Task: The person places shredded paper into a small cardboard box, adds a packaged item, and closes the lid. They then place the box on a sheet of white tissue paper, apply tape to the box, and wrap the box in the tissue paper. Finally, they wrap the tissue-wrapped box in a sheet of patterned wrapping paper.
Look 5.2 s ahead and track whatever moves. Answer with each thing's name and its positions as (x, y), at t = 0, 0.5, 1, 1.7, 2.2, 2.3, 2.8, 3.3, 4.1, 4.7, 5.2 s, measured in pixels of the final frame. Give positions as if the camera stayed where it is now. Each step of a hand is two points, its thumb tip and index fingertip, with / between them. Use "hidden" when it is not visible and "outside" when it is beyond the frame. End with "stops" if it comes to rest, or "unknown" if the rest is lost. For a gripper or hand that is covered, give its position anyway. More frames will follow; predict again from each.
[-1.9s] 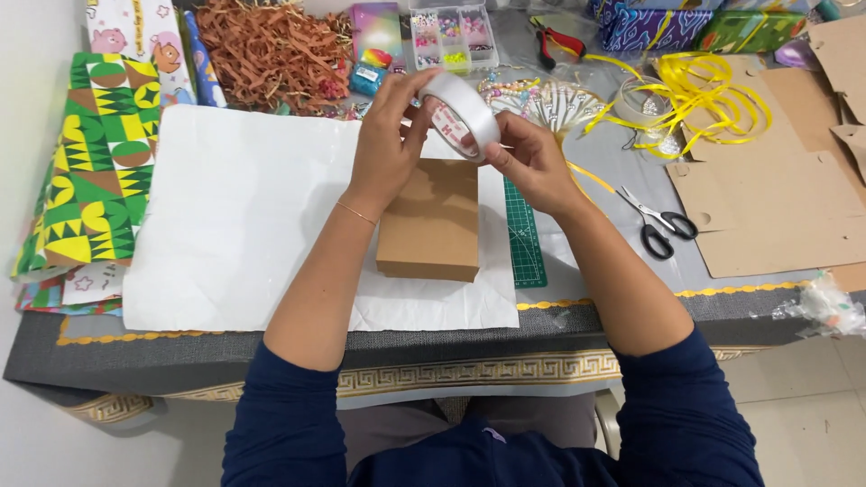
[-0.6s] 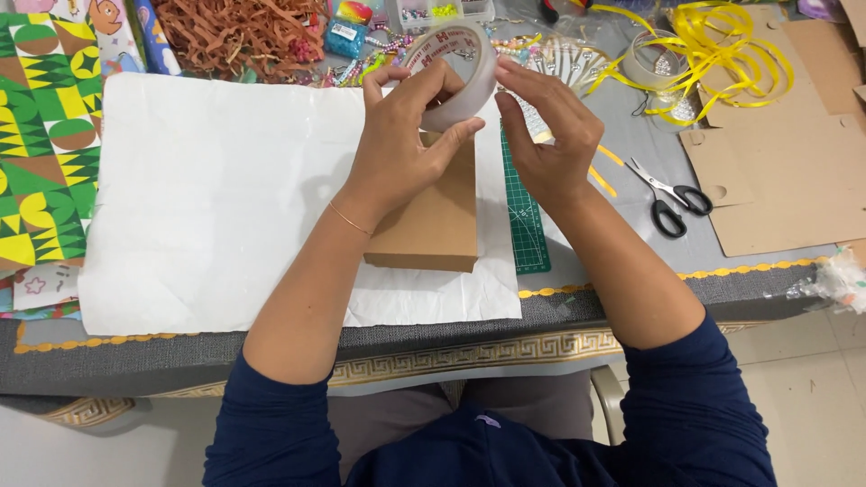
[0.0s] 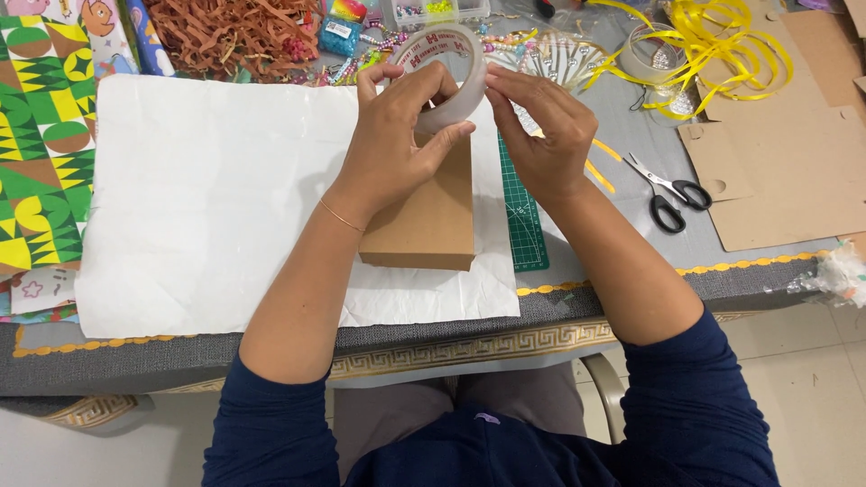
left hand: (472, 124)/(443, 114) (467, 123)/(445, 116) (465, 131)/(449, 123) (465, 130)/(450, 115) (459, 129)/(450, 116) (458, 129)/(448, 116) (469, 123)/(443, 113) (463, 115)/(443, 105) (459, 120)/(443, 109) (456, 114)/(436, 106) (464, 120)/(447, 112)

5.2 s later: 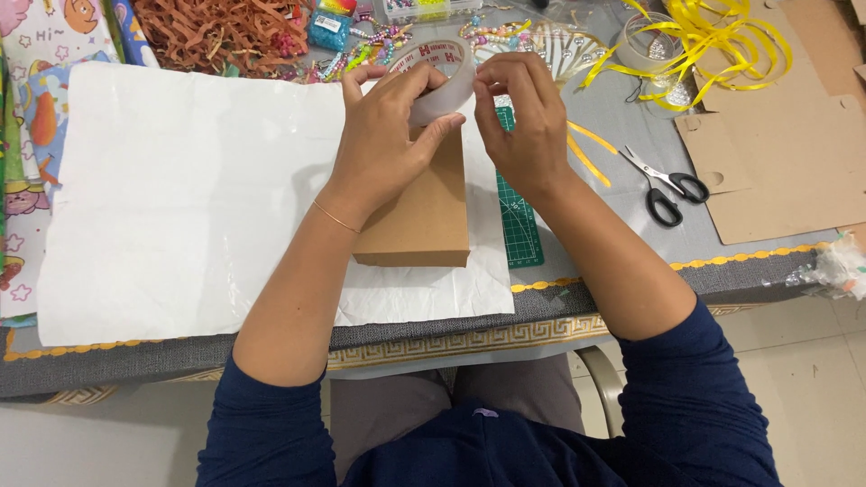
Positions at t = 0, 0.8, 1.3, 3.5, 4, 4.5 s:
roll of clear tape with red-printed core: (430, 77) (427, 87) (436, 108) (387, 102) (397, 108) (405, 112)
black-handled scissors: (663, 185) (663, 185) (663, 185) (462, 99) (481, 99) (480, 98)
left hand: (459, 113)/(442, 104) (452, 87)/(446, 30) (448, 76)/(443, 80) (385, 45)/(366, 72) unknown
right hand: (480, 79)/(480, 79) (473, 84)/(472, 90) (585, 58)/(566, 47) (479, 124)/(471, 73) (501, 115)/(500, 88) (508, 110)/(494, 84)

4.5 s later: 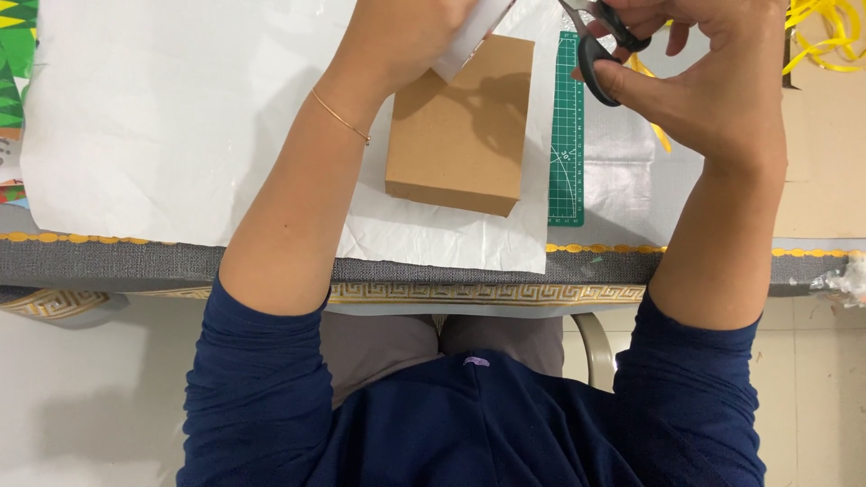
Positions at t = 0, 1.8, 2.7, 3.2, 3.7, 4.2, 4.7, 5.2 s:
roll of clear tape with red-printed core: (472, 32) (486, 13) (502, 5) outside outside outside stops
black-handled scissors: (595, 37) (600, 16) (727, 29) stops
white sheet of wrapping paper: (280, 112) (280, 112) (280, 112) (280, 112) (280, 112) (280, 112) (280, 112) (291, 85)
left hand: (421, 17)/(395, 28) outside outside outside outside outside outside (83, 116)/outside
right hand: (613, 58)/(610, 20) (592, 68)/outside (549, 19)/outside outside outside outside outside outside

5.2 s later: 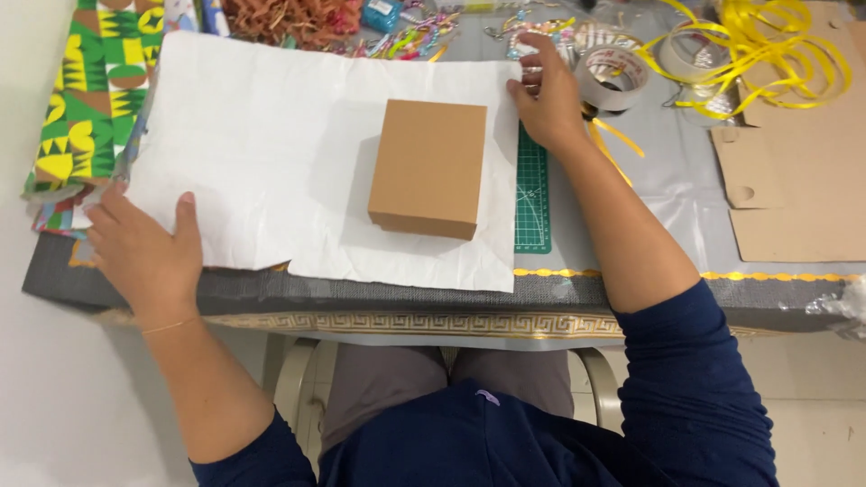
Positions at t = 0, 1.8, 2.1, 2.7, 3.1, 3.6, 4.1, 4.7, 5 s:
small brown cardboard box: (429, 168) (429, 168) (429, 168) (429, 103) (440, 108) (457, 125) stops
white sheet of wrapping paper: (322, 165) (407, 43) (407, 43) (407, 43) (407, 43) (382, 85) (390, 82) (431, 40) (429, 42)
small piece of clear tape: hidden hidden hidden hidden hidden hidden hidden (493, 73) (478, 101)
left hand: (186, 195)/(122, 187) outside (376, 139)/(372, 41) (420, 158)/(417, 59) (429, 148)/(420, 63) (461, 199)/(476, 181) (455, 190)/(460, 197) (454, 153)/(446, 174) (452, 150)/(453, 163)
right hand: (515, 82)/(519, 39) (550, 123)/(543, 91) (504, 126)/(503, 53) (491, 183)/(487, 53) (495, 175)/(493, 59) (509, 180)/(515, 76) (509, 181)/(518, 72) (497, 201)/(493, 80) (516, 164)/(482, 102)

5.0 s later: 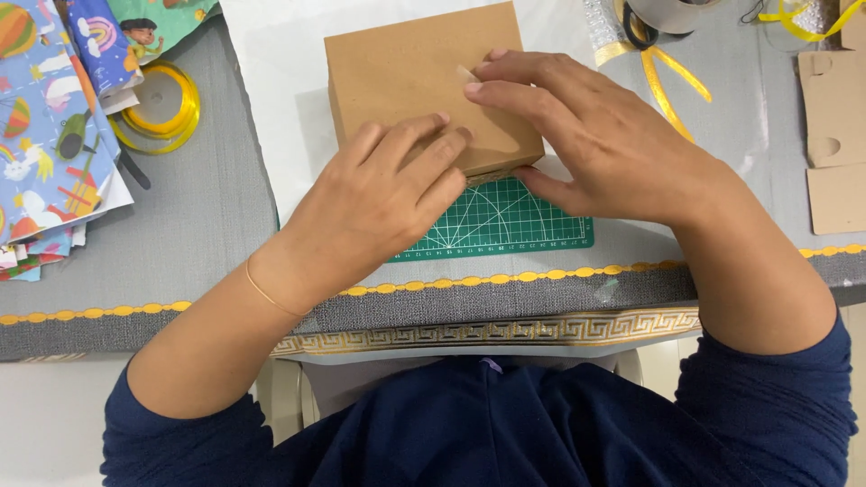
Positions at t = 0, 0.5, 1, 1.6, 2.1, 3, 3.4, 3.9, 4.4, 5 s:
white sheet of wrapping paper: (386, 14) (385, 9) (369, 23) (371, 22) (371, 22) (377, 18) (377, 15) (378, 17) (382, 13) (388, 10)
left hand: (433, 158)/(436, 176) (421, 193)/(458, 99) (422, 194)/(440, 112) (421, 191)/(438, 115) (420, 189)/(439, 115) (423, 189)/(451, 110) (425, 185)/(455, 106) (424, 187)/(443, 117) (430, 184)/(445, 114) (426, 191)/(453, 109)
right hand: (522, 162)/(476, 90) (512, 169)/(471, 88) (436, 191)/(449, 194) (434, 173)/(450, 185) (428, 186)/(445, 195) (438, 169)/(444, 185) (445, 175)/(454, 173) (440, 190)/(445, 195) (436, 169)/(451, 188) (434, 177)/(453, 152)

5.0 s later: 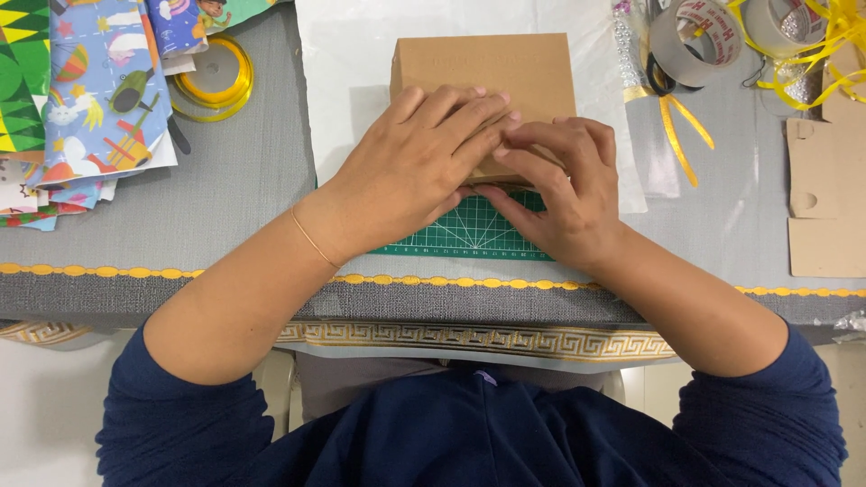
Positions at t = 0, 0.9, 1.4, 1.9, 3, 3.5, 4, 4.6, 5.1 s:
white sheet of wrapping paper: (467, 19) outside outside outside outside outside outside stops
left hand: (462, 190)/(508, 115) (425, 44)/outside outside outside outside (324, 18)/outside (332, 3)/outside outside (296, 38)/outside
right hand: (477, 176)/(506, 152) (581, 80)/outside outside (584, 22)/outside (591, 29)/(590, 2) (604, 38)/(582, 37) (605, 31)/(594, 38) (467, 192)/(459, 84) (464, 172)/(454, 91)

